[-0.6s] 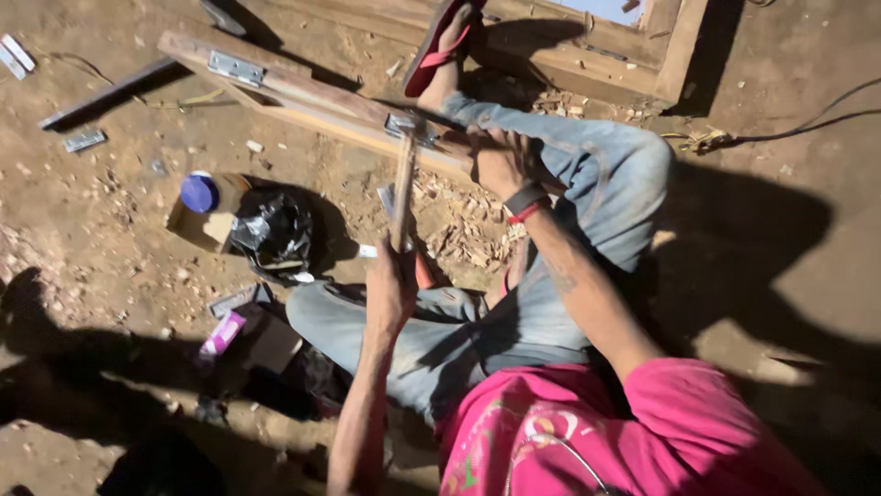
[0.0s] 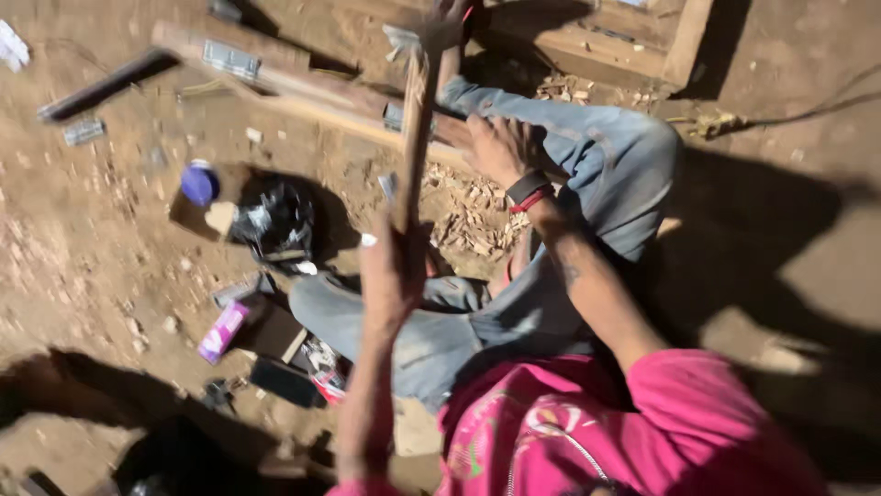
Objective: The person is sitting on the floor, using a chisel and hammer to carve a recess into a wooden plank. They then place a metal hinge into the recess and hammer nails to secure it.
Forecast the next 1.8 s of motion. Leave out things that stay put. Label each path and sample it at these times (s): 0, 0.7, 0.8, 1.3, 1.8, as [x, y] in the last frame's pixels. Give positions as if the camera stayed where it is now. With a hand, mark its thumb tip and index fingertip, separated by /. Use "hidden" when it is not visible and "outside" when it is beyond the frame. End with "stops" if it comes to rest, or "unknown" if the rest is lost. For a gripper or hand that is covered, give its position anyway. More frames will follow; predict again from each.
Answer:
wooden-handled hammer: [418, 117] [320, 247] [348, 258] [360, 199] [397, 182]
left hand: [418, 232]/[407, 231] [331, 260]/[312, 256] [369, 239]/[349, 237] [379, 230]/[368, 228] [386, 229]/[371, 227]

